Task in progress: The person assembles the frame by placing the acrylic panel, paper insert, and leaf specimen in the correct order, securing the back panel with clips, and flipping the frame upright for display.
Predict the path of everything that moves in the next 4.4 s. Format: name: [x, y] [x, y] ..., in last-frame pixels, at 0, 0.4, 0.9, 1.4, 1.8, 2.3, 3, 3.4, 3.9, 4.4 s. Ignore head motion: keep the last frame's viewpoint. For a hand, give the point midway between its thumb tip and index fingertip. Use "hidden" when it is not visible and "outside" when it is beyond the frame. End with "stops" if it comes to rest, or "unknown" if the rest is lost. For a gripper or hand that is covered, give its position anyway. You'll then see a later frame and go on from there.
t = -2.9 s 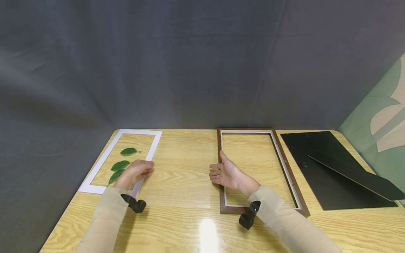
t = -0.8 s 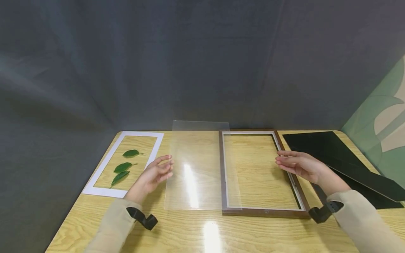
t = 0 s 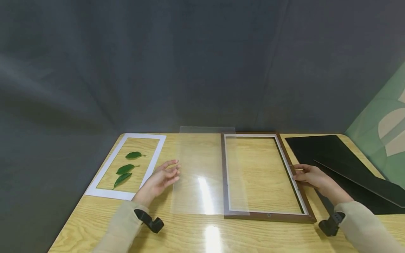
clear acrylic panel: [209, 168] [214, 169] [220, 172] [229, 171] [234, 172] [236, 174] stops
brown wooden picture frame: [259, 173] [250, 174] [239, 175] stops
left hand: [183, 166] [187, 167] [193, 167] [202, 164] [207, 164] [210, 165] [210, 167] stops
right hand: [299, 172] [289, 173] [277, 171] stops

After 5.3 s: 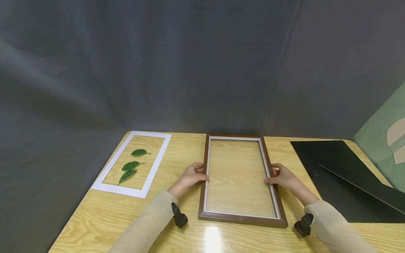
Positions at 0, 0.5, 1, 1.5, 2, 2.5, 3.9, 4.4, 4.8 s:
white paper mat insert: [135, 162] [135, 162] [135, 162] [135, 162] [134, 162] [139, 161] [135, 158] [133, 154] [143, 147]
left hand: [210, 171] [176, 162] [131, 165] [111, 172] [109, 179] [111, 179] [108, 165] [106, 160] [110, 162]

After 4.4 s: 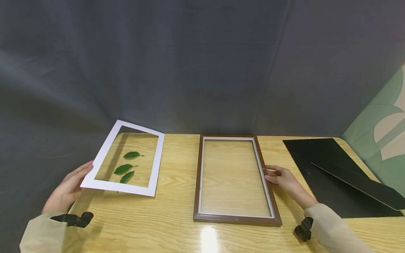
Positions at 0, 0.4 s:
white paper mat insert: [126, 157] [136, 150]

